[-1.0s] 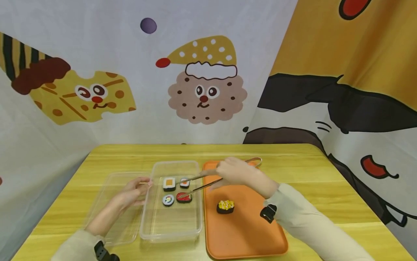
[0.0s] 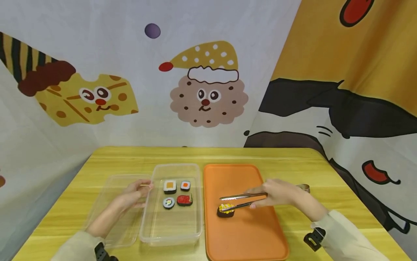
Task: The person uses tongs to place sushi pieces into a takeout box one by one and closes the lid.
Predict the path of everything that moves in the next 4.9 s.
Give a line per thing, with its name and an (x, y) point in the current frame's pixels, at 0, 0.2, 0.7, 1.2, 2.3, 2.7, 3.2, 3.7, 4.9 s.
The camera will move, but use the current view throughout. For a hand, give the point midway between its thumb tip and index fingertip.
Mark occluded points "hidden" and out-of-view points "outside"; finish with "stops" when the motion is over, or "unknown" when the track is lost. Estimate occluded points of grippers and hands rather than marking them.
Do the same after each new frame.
metal tongs: (262, 197) (262, 201) (263, 195) (260, 180) (212, 181) (203, 198) (203, 201) (206, 196) (275, 174)
yellow-topped sushi piece: (225, 210) (226, 210) (225, 198) (220, 179) (174, 191) (166, 216) stops
right hand: (249, 202) (251, 206) (250, 200) (245, 183) (199, 189) (189, 209) (189, 212) (193, 204) (268, 169)

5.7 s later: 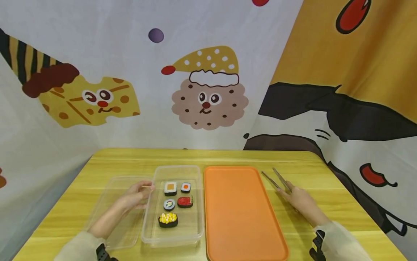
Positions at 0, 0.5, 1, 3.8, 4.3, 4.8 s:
clear plastic lid: (119, 211) (119, 211) (119, 211) hidden (125, 181) (163, 170)

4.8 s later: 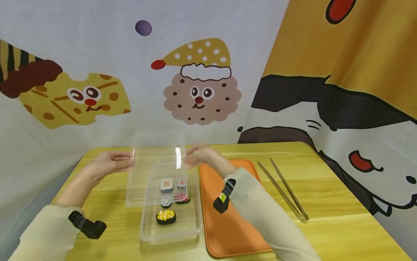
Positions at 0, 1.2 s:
clear plastic lid: (158, 167) (172, 177)
left hand: (132, 157) (148, 169)
right hand: (183, 156) (195, 169)

